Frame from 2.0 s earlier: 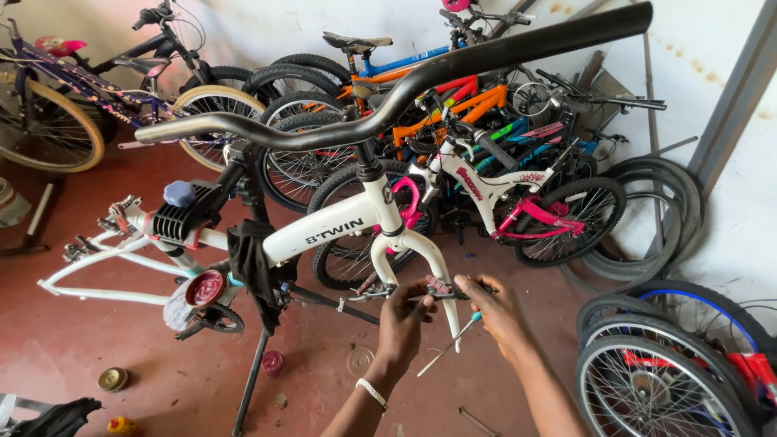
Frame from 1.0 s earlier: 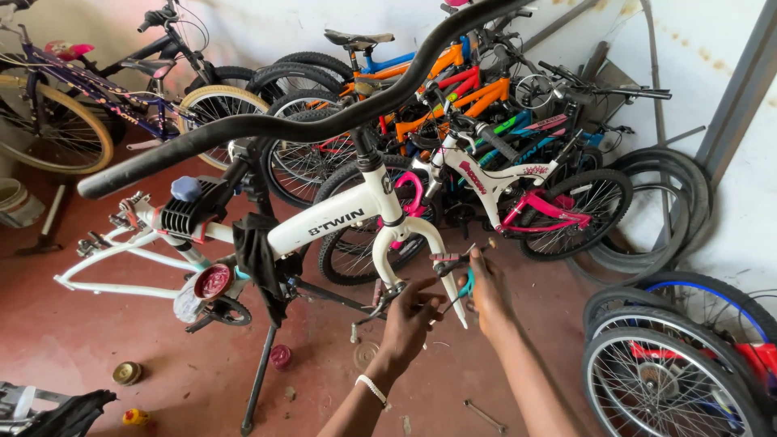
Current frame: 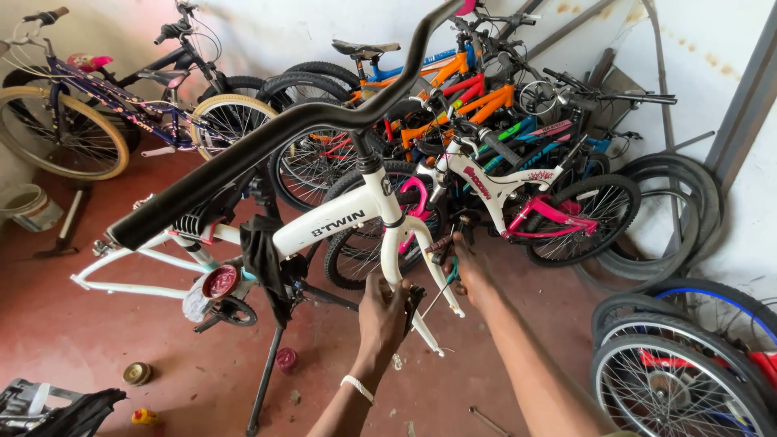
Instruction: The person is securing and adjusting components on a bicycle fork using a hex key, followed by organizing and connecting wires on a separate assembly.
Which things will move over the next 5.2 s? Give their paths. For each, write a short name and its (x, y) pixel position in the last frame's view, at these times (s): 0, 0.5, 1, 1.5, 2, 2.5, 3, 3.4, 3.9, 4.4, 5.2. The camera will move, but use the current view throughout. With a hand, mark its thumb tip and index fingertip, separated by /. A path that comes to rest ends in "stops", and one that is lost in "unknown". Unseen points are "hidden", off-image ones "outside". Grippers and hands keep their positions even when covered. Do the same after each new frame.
teal T-handle hex key: (450, 278) (439, 275) (440, 284) (436, 261) (435, 277) (434, 272) (432, 274) (439, 287) (440, 275) (435, 281) (436, 288)
black brake arm with pad: (442, 246) (427, 247) hidden hidden hidden hidden hidden (458, 240) (450, 238) (444, 252) (444, 254)
left hand: (407, 279)/(396, 286) (445, 276)/(426, 281) (437, 281)/(419, 284) (445, 279)/(443, 267) (437, 293)/(441, 284) (433, 272)/(439, 280) (433, 273)/(430, 284) (431, 290)/(433, 269) (439, 275)/(442, 284) (431, 279)/(432, 283) (432, 280)/(433, 292)
right hand: (457, 229)/(444, 257) (436, 250)/(430, 258) (436, 266)/(442, 258) (432, 266)/(437, 261) (422, 275)/(421, 273) (436, 265)/(437, 271) (426, 272)/(422, 287) (456, 243)/(452, 253) (447, 250)/(443, 262) (475, 264)/(477, 269) (451, 260)/(452, 258)

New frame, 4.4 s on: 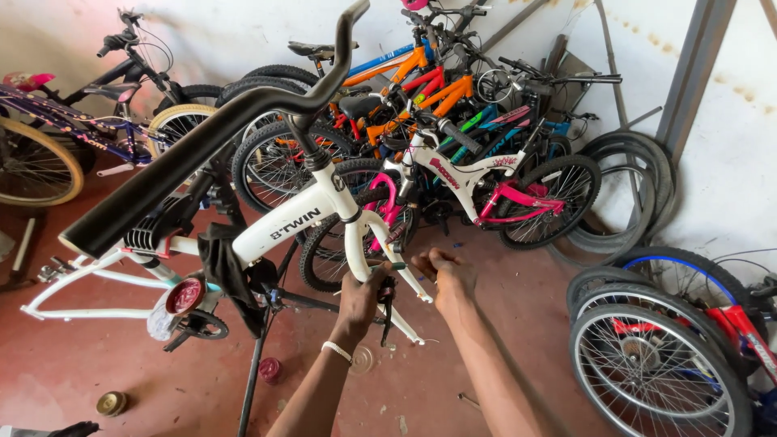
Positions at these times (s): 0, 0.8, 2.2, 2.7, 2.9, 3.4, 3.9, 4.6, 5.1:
right hand: (438, 249)/(441, 253) (413, 246)/(415, 244) (417, 236)/(418, 251) (412, 249)/(413, 245) (410, 250)/(411, 242) (410, 249)/(412, 244) (414, 242)/(416, 249) (417, 240)/(411, 260) (414, 238)/(412, 265)

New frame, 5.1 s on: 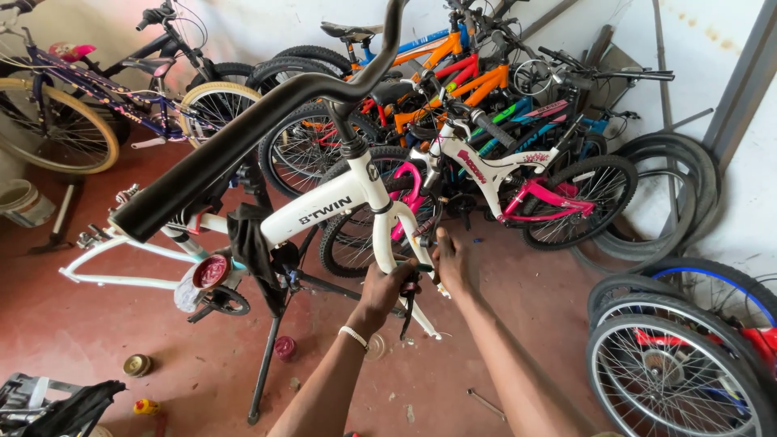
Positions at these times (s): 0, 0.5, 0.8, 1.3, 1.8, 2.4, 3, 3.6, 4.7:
right hand: (441, 232)/(436, 259) (445, 228)/(435, 259) (440, 233)/(434, 262) (443, 228)/(434, 258) (442, 235)/(438, 256) (437, 226)/(436, 257) (440, 232)/(442, 248) (440, 230)/(434, 261) (415, 253)/(409, 270)

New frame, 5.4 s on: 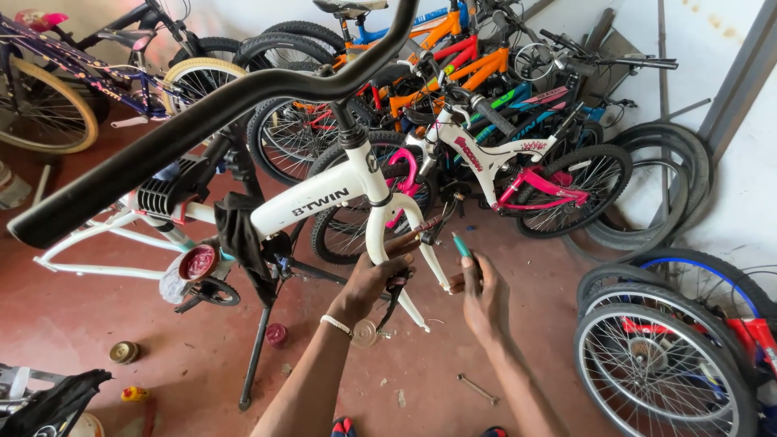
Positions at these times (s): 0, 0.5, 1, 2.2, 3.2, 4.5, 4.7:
right hand: (466, 259)/(459, 261) (470, 261)/(467, 251) (465, 258)/(462, 249) (501, 244)/(451, 260) (448, 252)/(452, 277) (478, 266)/(481, 261) (467, 267)/(482, 252)

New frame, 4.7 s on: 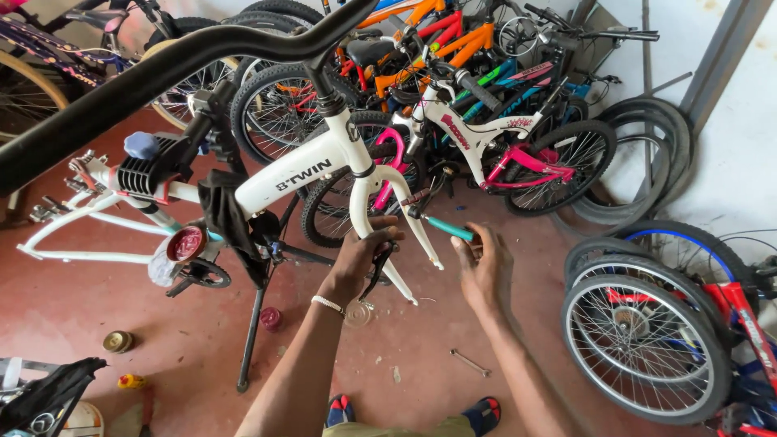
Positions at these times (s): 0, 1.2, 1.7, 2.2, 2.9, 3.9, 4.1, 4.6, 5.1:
teal T-handle hex key: (454, 231) (447, 232) (439, 234) (444, 232) (442, 229) (439, 236) (450, 241) (438, 233) (440, 237)
right hand: (455, 240)/(469, 225) (441, 229)/(449, 258) (452, 233)/(454, 229) (456, 221)/(448, 256) (459, 226)/(444, 230) (434, 231)/(454, 228) (432, 249)/(459, 226) (453, 227)/(455, 244) (431, 244)/(450, 238)

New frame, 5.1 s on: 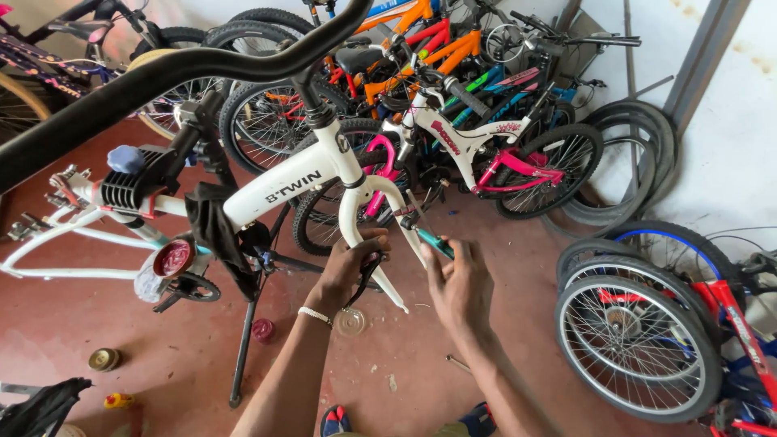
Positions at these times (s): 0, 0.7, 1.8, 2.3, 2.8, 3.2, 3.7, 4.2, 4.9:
right hand: (425, 250)/(444, 243) (436, 252)/(445, 228) (431, 269)/(437, 236) (452, 217)/(432, 245) (427, 251)/(456, 226) (437, 233)/(422, 255) (426, 272)/(447, 238) (438, 219)/(443, 254) (427, 249)/(446, 241)

